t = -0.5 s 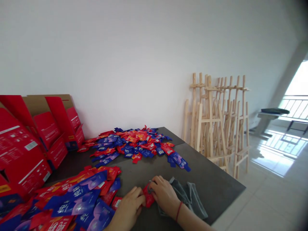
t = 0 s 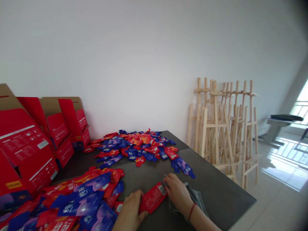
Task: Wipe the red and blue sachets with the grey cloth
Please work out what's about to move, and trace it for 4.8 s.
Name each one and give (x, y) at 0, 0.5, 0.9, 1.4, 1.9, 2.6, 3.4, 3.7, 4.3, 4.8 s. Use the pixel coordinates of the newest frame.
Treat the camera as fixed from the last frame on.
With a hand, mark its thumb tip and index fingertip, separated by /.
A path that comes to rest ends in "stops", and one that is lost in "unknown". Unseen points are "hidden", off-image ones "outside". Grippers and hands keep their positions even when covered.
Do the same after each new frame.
grey cloth: (193, 201) (189, 202) (185, 208) (192, 202) (198, 198) (206, 197) (204, 196) (207, 211) stops
blue sachet: hidden hidden hidden hidden hidden hidden hidden (157, 183) (158, 202) (157, 204)
left hand: (142, 214)/(144, 201) (142, 214)/(146, 202) (143, 214)/(147, 200) (142, 214)/(147, 201) (92, 177)/(101, 173) (98, 184)/(100, 176) (153, 156)/(155, 155) (150, 177)/(151, 176) (150, 195)/(143, 201) (151, 198)/(144, 203)
right hand: (168, 186)/(163, 185) (161, 188)/(158, 189) (160, 208)/(155, 208) (174, 191)/(171, 189) (173, 189)/(169, 188) (172, 190)/(169, 189) (172, 189)/(169, 187) (165, 196)/(164, 181) (166, 196)/(166, 198) (167, 198)/(167, 195)

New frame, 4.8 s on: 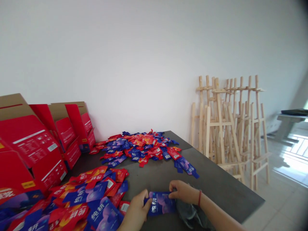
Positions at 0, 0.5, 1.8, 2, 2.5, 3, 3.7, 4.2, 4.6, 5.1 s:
grey cloth: (193, 216) (190, 205) (191, 205) (195, 202) (195, 202) (195, 204) (197, 206) (202, 205) (193, 209) (199, 205)
blue sachet: (161, 203) (157, 198) (153, 199) (158, 197) (161, 199) (155, 204) (159, 202) (163, 200) (154, 205) (161, 202)
left hand: (154, 198)/(148, 203) (155, 197)/(152, 201) (152, 199)/(151, 201) (149, 200)/(151, 201) (147, 207)/(155, 207) (142, 217)/(152, 204) (144, 213)/(148, 205) stops
right hand: (170, 198)/(171, 195) (166, 183)/(164, 182) (160, 191)/(156, 188) (169, 186)/(166, 182) (170, 189)/(166, 188) (164, 209)/(157, 205) (167, 207)/(160, 207) (179, 191)/(174, 189) (157, 198)/(155, 201) (171, 192)/(166, 192)

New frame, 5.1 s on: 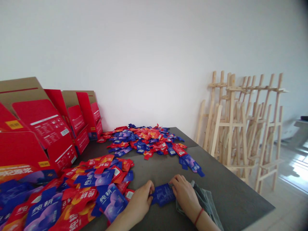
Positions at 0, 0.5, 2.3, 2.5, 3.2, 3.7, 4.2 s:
blue sachet: (164, 194) (163, 193) (121, 164) (123, 165) (135, 159) stops
red sachet: hidden hidden hidden hidden hidden (161, 168) (161, 187)
left hand: (149, 201)/(153, 194) (149, 201)/(154, 193) (105, 177)/(114, 173) (113, 171)/(114, 174) (159, 154)/(159, 149) (153, 171)/(157, 174) (156, 193)/(156, 180)
right hand: (175, 186)/(170, 186) (173, 204)/(167, 203) (179, 187)/(175, 186) (179, 187)/(174, 186) (180, 187)/(175, 186) (179, 186)/(174, 185) (173, 186)/(173, 175)

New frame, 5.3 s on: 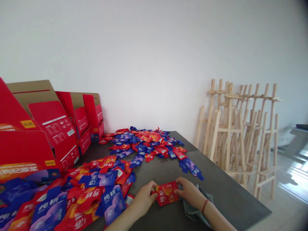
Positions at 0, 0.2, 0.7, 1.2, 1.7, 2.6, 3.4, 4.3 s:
grey cloth: (197, 208) (196, 205) (197, 206) (200, 205) (201, 205) (198, 201) (201, 202) (199, 211)
red sachet: (167, 193) (167, 192) (160, 194) (164, 194) (163, 194) (164, 194) (166, 193) (165, 190)
left hand: (156, 196)/(158, 191) (156, 194)/(157, 189) (153, 196)/(156, 190) (153, 198)/(156, 196) (153, 198)/(156, 196) (153, 198)/(157, 193) (153, 197)/(156, 189) (159, 204)/(159, 209)
right hand: (177, 191)/(177, 187) (181, 183)/(180, 180) (167, 196)/(161, 194) (175, 194)/(170, 192) (171, 184)/(168, 185) (172, 184)/(169, 183) (180, 191)/(176, 190) (164, 197)/(162, 196)

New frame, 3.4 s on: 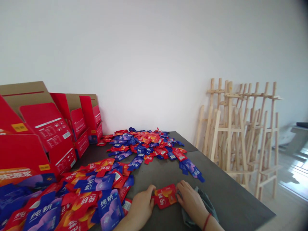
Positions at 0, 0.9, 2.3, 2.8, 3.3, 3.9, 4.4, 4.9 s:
grey cloth: (202, 205) (201, 215) (201, 204) (202, 205) (201, 205) (202, 207) (196, 207) (203, 213)
blue sachet: (136, 163) (136, 163) (129, 158) (131, 166) (126, 167) (128, 170) stops
red sachet: (166, 196) (165, 193) (137, 178) (128, 189) (126, 192) (131, 190) stops
red sachet: (148, 159) (148, 159) (148, 159) (148, 159) (148, 159) (154, 164) (165, 193) (165, 213)
left hand: (152, 201)/(156, 192) (159, 208)/(158, 214) (145, 166)/(142, 161) (143, 177)/(140, 166) (139, 174)/(137, 169) (156, 175)/(152, 170) (151, 203)/(157, 199) (158, 210)/(159, 200)
right hand: (180, 194)/(177, 193) (164, 200)/(162, 200) (175, 184)/(173, 184) (176, 184)/(173, 184) (175, 184)/(173, 184) (175, 183)/(173, 184) (183, 176)/(181, 178) (166, 204)/(164, 203)

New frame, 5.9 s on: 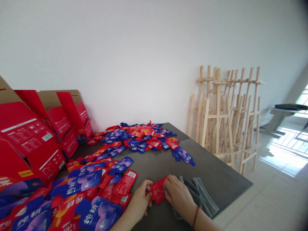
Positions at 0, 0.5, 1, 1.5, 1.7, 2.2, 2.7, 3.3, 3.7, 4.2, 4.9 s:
grey cloth: (196, 196) (194, 199) (197, 191) (200, 192) (197, 197) (198, 189) (191, 196) (200, 197) (190, 202) (201, 193) (200, 188)
red sachet: (160, 191) (154, 192) (164, 192) (162, 189) (157, 194) (165, 191) (155, 192) (162, 192) (161, 187) (165, 191) (171, 191)
left hand: (153, 193)/(154, 185) (153, 194)/(155, 182) (150, 195)/(154, 183) (145, 194)/(151, 194) (147, 199)/(153, 200) (145, 200)/(152, 199) (147, 199)/(154, 179) (144, 200)/(154, 182) (145, 196)/(154, 182) (146, 197)/(154, 182) (170, 205)/(171, 185)
right hand: (168, 190)/(165, 190) (159, 190)/(155, 189) (176, 179)/(173, 179) (172, 175)/(170, 176) (161, 191)/(159, 190) (177, 177)/(174, 177) (155, 187)/(153, 186) (175, 187)/(173, 187) (152, 201)/(147, 198) (180, 185)/(177, 184) (178, 175)/(176, 176)

